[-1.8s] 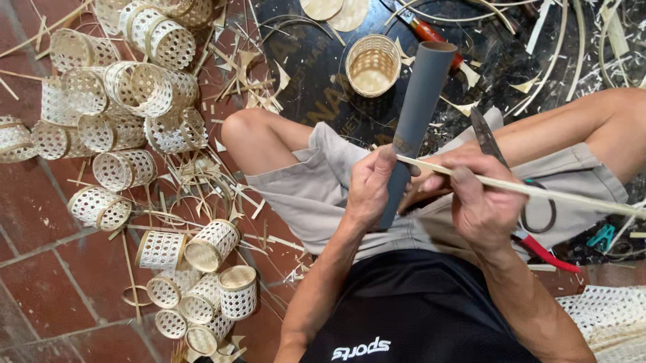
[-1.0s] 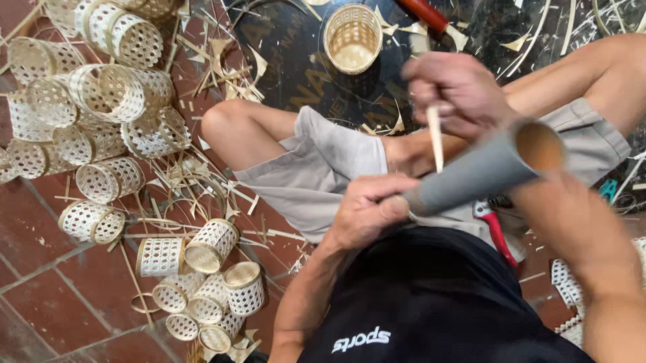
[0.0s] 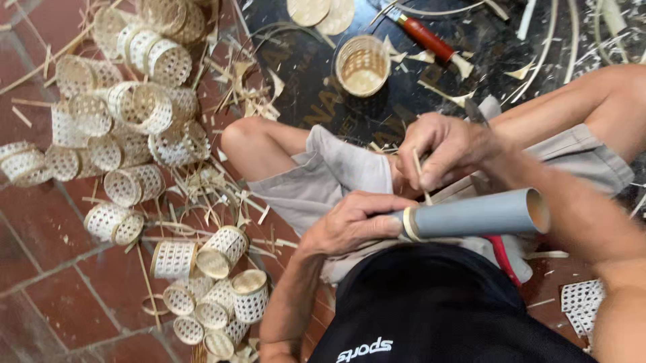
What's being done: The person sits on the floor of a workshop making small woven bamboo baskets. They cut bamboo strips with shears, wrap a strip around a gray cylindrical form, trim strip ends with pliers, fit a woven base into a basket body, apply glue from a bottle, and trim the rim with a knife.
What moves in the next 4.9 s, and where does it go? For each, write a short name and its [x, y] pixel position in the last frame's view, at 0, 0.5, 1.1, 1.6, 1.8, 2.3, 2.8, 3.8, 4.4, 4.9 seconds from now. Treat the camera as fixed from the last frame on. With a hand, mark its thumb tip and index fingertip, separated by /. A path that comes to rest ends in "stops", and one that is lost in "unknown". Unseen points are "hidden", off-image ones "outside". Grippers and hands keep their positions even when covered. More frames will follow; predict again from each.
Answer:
gray plastic pipe: [459, 218] [382, 140] [395, 179] [274, 182] [215, 175] hidden hidden hidden [268, 212] [268, 212]
thin bamboo strip: [414, 207] [370, 153] [387, 192] [417, 122] [445, 103] [363, 204] [361, 179] [374, 180] [363, 164] [353, 158]
red-handled pruning shears: [500, 250] [500, 250] [500, 250] [500, 250] [500, 250] [500, 250] [525, 242] [536, 261] [604, 211] [604, 211]
left hand: [398, 222]/[412, 208] [368, 168]/[354, 146] [379, 189]/[395, 200] [257, 182]/[279, 179] [220, 182]/[223, 186] [299, 197]/[310, 185] [367, 204]/[373, 188] [366, 195]/[370, 186] [365, 187]/[368, 180] [369, 184]/[372, 179]
right hand: [422, 182]/[420, 185] [385, 154]/[387, 142] [383, 181]/[386, 150] [421, 172]/[412, 163] [428, 147]/[434, 138] [363, 206]/[363, 197] [519, 237]/[536, 227] [454, 248]/[476, 222] [622, 173]/[637, 180] [464, 23]/[470, 7]

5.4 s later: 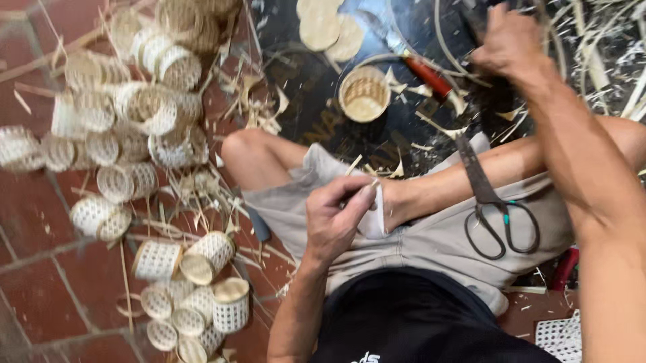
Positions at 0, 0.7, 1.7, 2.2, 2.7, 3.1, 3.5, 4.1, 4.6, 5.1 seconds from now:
thin bamboo strip: [351, 171] [340, 183] [339, 193] [337, 190] [337, 192] [356, 221] [313, 192] [324, 184] stops
dark metal pliers: [482, 30] [429, 207] [420, 228] [415, 223] [416, 229] [444, 228] [452, 183] [415, 215] [404, 229] [407, 214]
left hand: [369, 191]/[373, 186] [390, 195]/[390, 187] [387, 213]/[384, 212] [375, 213]/[378, 211] [380, 217]/[379, 212] [316, 186]/[329, 175] [274, 172]/[285, 159] [378, 205]/[376, 198] [371, 216]/[364, 214] [362, 207]/[364, 199]
right hand: [482, 43]/[500, 14] [446, 224]/[438, 209] [438, 253]/[445, 247] [433, 248]/[427, 238] [433, 252]/[442, 246] [445, 239]/[452, 239] [462, 207]/[462, 197] [432, 230]/[433, 226] [424, 251]/[429, 245] [425, 234]/[419, 223]

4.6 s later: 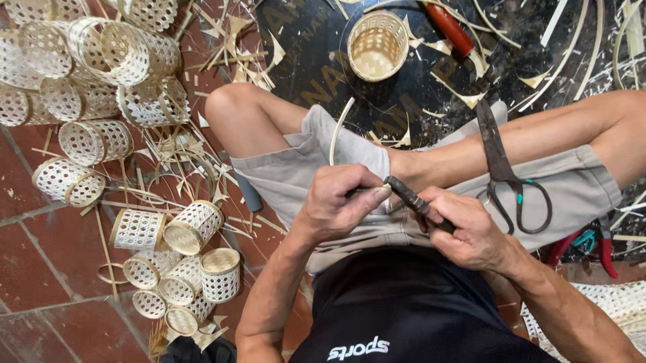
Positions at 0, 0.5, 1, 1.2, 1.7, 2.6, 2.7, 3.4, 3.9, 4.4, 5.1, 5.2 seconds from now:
thin bamboo strip: [332, 156] [329, 154] [331, 159] [329, 147] [318, 159] [412, 123] [412, 92] [379, 68] [372, 54] [365, 71] hidden hidden
dark metal pliers: [419, 206] [426, 190] [418, 196] [443, 157] [541, 10] [546, 2] stops
small woven bamboo basket: [378, 46] [378, 46] [378, 46] [378, 46] [378, 46] [378, 46] [378, 46] [372, 51] [365, 50] [360, 60] [367, 65] [366, 63]
left hand: [384, 191]/[376, 189] [375, 181]/[378, 172] [378, 189]/[375, 185] [334, 175]/[337, 168] [214, 164]/[230, 158] [317, 111]/[326, 119] [320, 111]/[328, 113] [364, 82]/[358, 91] [359, 70]/[358, 68] [356, 100]/[349, 101] [362, 107]/[357, 98] [360, 103]/[354, 93]
right hand: [436, 228]/[443, 223] [441, 211]/[438, 200] [437, 220]/[442, 212] [461, 170]/[456, 157] [538, 28]/[553, 18] [517, 85]/[495, 102] [503, 89]/[486, 102] [390, 92]/[396, 80] [384, 75]/[388, 71] [380, 69]/[381, 65] [383, 96]/[395, 92] [379, 93]/[387, 88]

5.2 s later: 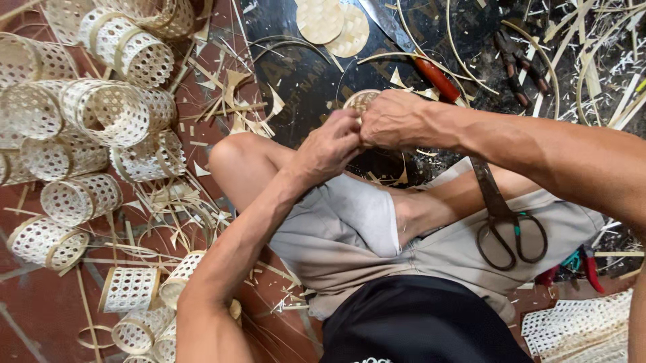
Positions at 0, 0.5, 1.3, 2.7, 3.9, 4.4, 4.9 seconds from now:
small woven bamboo basket: [364, 113] [372, 106] [379, 103] [397, 123] [408, 145] [385, 149] [386, 142]
left hand: [361, 150]/[357, 141] [365, 144]/[362, 119] [369, 138]/[362, 94] [380, 152]/[382, 122] [388, 177]/[393, 170] [390, 188]/[384, 183] [400, 166]/[396, 168]
right hand: [376, 138]/[383, 133] [367, 133]/[372, 129] [365, 127]/[369, 122] [373, 151]/[385, 149] [436, 167]/[439, 145] [408, 178]/[415, 164] [417, 133]/[416, 130]

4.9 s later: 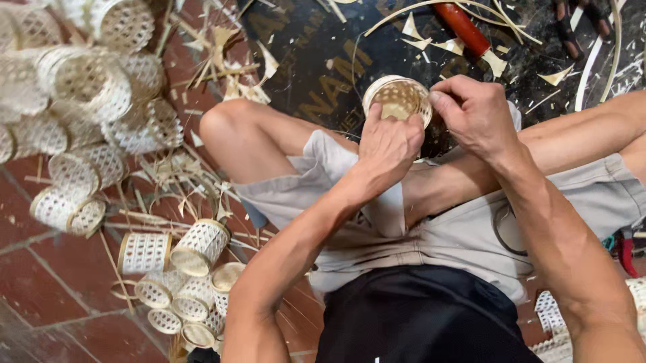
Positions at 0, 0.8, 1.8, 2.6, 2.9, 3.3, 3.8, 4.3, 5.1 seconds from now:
small woven bamboo basket: [397, 105] [399, 87] [405, 91] [399, 98] [403, 103] [404, 99] [402, 91] [357, 84] [361, 86]
red-handled knife: [444, 9] outside [441, 97] [424, 120] [421, 117] [402, 130] [547, 84] [477, 58] hidden
left hand: [412, 134]/[407, 136] [405, 109]/[398, 117] [423, 124]/[416, 132] [382, 141]/[384, 121] [385, 152]/[388, 81] [383, 143]/[381, 64] [381, 126]/[374, 62] [346, 63]/[351, 28] [342, 69]/[343, 53]
right hand: [434, 94]/[433, 89] outside [426, 93]/[424, 91] [430, 131]/[431, 115] [416, 128]/[422, 108] [395, 148]/[402, 121] [547, 77]/[512, 51] [452, 39]/[452, 4] [389, 72]/[396, 73]

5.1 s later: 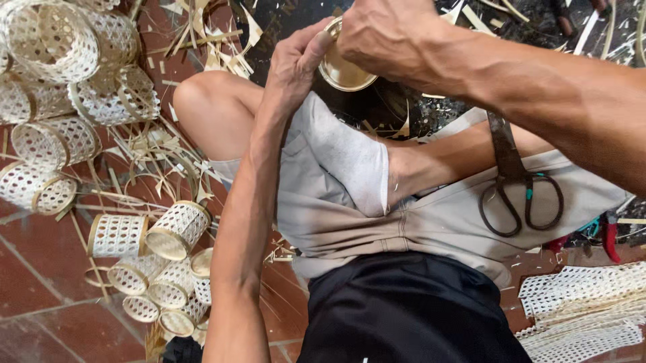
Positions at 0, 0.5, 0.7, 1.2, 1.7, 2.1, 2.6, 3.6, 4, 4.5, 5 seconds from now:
small woven bamboo basket: [348, 56] [347, 67] [348, 68] [359, 68] [351, 79] [360, 84] [361, 86] [341, 53] [355, 57] [356, 65] [351, 73]
red-handled knife: hidden hidden hidden hidden hidden hidden hidden [438, 6] [381, 17] stops
left hand: [329, 36]/[331, 21] [327, 34]/[327, 38] [322, 39]/[314, 55] [326, 44]/[319, 59] [329, 48]/[331, 52] [338, 51]/[339, 51] [343, 52]/[343, 48] [315, 65]/[300, 46] [337, 86]/[325, 74] [349, 106]/[344, 98] [352, 98]/[346, 92]
right hand: [378, 40]/[385, 41] [371, 52]/[382, 56] [392, 67]/[401, 70] [425, 86]/[431, 88] [436, 108]/[438, 108] [440, 108]/[439, 107] [445, 112]/[439, 108] outside [362, 47]/[371, 15] [355, 48]/[350, 18] [355, 48]/[351, 6]

